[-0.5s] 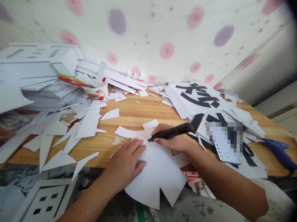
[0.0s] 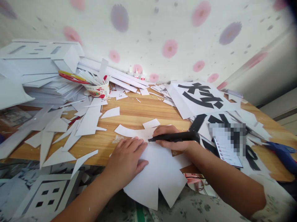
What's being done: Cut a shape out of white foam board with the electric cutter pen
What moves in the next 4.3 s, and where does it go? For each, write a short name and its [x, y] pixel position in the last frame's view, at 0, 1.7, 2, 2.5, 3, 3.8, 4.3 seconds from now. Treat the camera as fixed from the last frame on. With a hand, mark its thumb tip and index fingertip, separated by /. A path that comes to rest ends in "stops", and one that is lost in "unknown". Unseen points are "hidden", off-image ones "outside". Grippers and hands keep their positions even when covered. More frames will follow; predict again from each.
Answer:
black electric cutter pen: [174, 137] hidden [188, 139] [191, 139] [193, 140] [177, 132] [173, 135]
left hand: [144, 160]/[147, 144] [144, 159]/[146, 145] [144, 158]/[145, 145] [144, 158]/[145, 145] [143, 159]/[145, 145] [144, 170]/[145, 157] [146, 168]/[147, 154]

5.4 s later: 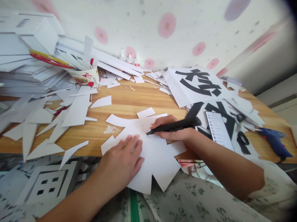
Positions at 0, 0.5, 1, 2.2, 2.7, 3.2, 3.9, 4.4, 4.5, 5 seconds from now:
black electric cutter pen: [174, 126] [180, 123] [181, 119] [191, 110] [171, 122] [172, 123] [174, 125] [182, 127] [183, 127] [185, 125]
left hand: [138, 155]/[141, 143] [138, 154]/[141, 142] [138, 154]/[141, 142] [138, 154]/[141, 143] [143, 156]/[142, 147] [143, 157]/[144, 145] [153, 172]/[151, 141] [154, 176]/[156, 142] stops
right hand: [158, 135]/[152, 131] [165, 135]/[160, 131] [168, 133]/[163, 129] [170, 117]/[170, 112] [153, 127]/[151, 124] [154, 128]/[151, 125] [156, 131]/[152, 128] unknown

